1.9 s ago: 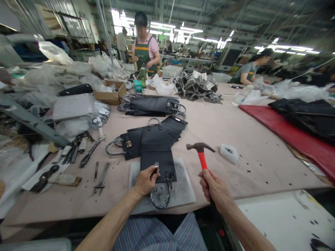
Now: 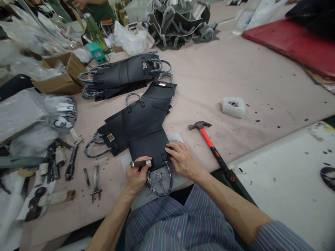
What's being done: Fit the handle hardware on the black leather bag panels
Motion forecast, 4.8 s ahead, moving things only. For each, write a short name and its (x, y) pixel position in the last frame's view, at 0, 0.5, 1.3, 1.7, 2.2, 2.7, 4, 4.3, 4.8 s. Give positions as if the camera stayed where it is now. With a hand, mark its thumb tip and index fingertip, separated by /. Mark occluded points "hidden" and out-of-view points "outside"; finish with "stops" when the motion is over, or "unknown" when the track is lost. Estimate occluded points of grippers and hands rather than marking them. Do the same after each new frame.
claw hammer with red and black handle: (213, 149) (213, 149) (213, 149) (213, 149) (213, 149) (213, 149) outside (213, 156) (211, 150)
metal punch with white tape: (141, 164) (139, 164) (142, 163) (143, 163) (145, 165) (149, 159) (152, 156) stops
left hand: (149, 163)/(150, 160) (148, 163)/(149, 160) (152, 162)/(152, 159) (152, 161)/(152, 159) (153, 163)/(153, 160) (155, 160)/(156, 158) (155, 162)/(156, 161) stops
right hand: (172, 157)/(164, 150) (172, 158)/(164, 150) (172, 157)/(164, 150) (172, 157)/(164, 149) (172, 158)/(164, 150) (173, 158)/(166, 149) (230, 177)/(218, 178) (203, 162)/(211, 167) (178, 157)/(174, 147)

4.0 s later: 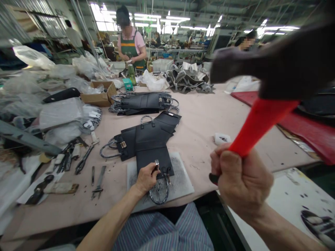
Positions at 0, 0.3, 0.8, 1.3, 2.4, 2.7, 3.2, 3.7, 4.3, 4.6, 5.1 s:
claw hammer with red and black handle: (243, 143) (204, 171) (205, 173) (205, 173) (205, 173) (205, 173) (205, 173) (205, 173) (205, 173) (205, 174) (201, 173)
metal punch with white tape: (157, 165) (156, 165) (156, 167) (153, 169) (118, 174) stops
thin dark metal punch: (93, 175) (93, 175) (93, 175) (93, 175) (93, 175) (97, 171) (147, 163) (152, 167) (154, 167) (155, 165) (156, 168)
left hand: (158, 171)/(159, 170) (157, 172)/(159, 171) (159, 171)/(159, 170) (155, 167)/(155, 166) (96, 176)/(90, 182) (102, 174)/(96, 176) (150, 163)/(150, 165) (154, 167)/(155, 168) (156, 167)/(157, 168) (156, 168)/(158, 169) (155, 169)/(158, 171)
right hand: (207, 161)/(203, 168) (197, 172)/(202, 179) (177, 171)/(175, 162) (166, 176)/(163, 165) (165, 176)/(162, 167) (165, 175)/(162, 166) (165, 175)/(162, 166) (166, 175)/(163, 165) (168, 173)/(165, 164) (196, 172)/(197, 166) (193, 163)/(194, 170)

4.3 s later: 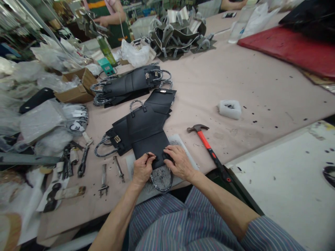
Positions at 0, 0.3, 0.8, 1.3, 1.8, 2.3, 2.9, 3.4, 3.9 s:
claw hammer with red and black handle: (209, 149) (209, 150) (203, 153) (216, 130) (209, 150) stops
black leather bag panel with handles: (148, 136) (148, 137) (148, 137) (148, 137) (148, 137) (147, 136) (146, 137) (144, 139) (149, 150)
thin dark metal punch: (151, 156) (153, 154) (155, 156) (155, 156) (155, 158) (151, 156) (97, 167) (99, 177) (99, 177)
left hand: (153, 157)/(155, 157) (153, 157)/(156, 157) (154, 158)/(157, 159) (154, 159)/(157, 160) (154, 160)/(157, 161) (151, 158)/(154, 159) (102, 166)/(102, 167) (109, 173)/(109, 169) (140, 173)/(142, 171)
right hand: (167, 160)/(163, 151) (198, 151)/(199, 144) (191, 146)/(194, 153) (185, 153)/(188, 159) (203, 148)/(206, 155) (166, 162)/(162, 153) (166, 162)/(163, 153) (167, 162)/(164, 156) (172, 160)/(176, 170)

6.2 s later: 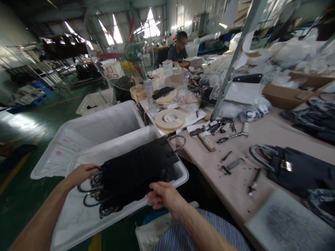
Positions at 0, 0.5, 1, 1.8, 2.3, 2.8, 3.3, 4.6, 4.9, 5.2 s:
black leather bag panel with handles: (137, 169) (170, 158) stops
right hand: (154, 184)/(153, 189) (256, 206)/(245, 201) outside outside unknown

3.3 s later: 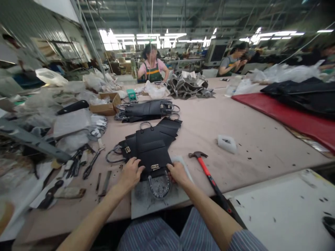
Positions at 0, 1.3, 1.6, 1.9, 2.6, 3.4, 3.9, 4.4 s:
two-pronged metal punch: (105, 186) (105, 186) (105, 186) (105, 186) (107, 187) (127, 184) (132, 177) (134, 179)
left hand: (142, 166)/(141, 161) (158, 205)/(159, 199) (156, 206)/(158, 199) (113, 193)/(117, 191) (110, 186)/(104, 190) (134, 183)/(133, 181) (140, 176)/(139, 174) (141, 177)/(141, 175)
right hand: (168, 165)/(167, 170) (167, 180)/(164, 170) stops

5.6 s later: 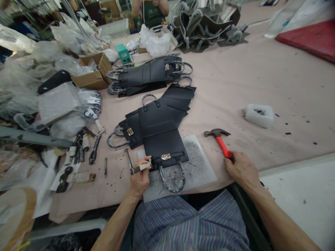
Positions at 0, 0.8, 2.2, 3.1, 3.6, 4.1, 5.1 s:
claw hammer with red and black handle: (229, 156) (226, 169) (226, 153) stops
two-pronged metal punch: (142, 167) (148, 162) (149, 160) (138, 166) (151, 177) (129, 162) (167, 156)
left hand: (149, 166)/(149, 164) (150, 164)/(152, 162) (153, 164)/(155, 158) (146, 165)/(147, 161) (152, 173)/(152, 169) (141, 162)/(141, 157) (176, 156)/(175, 153)
right hand: (226, 157)/(228, 153) (218, 154)/(219, 161) (213, 148)/(212, 142) (177, 163)/(176, 149) (177, 164)/(174, 149) (185, 161)/(181, 150) (189, 162)/(186, 153)

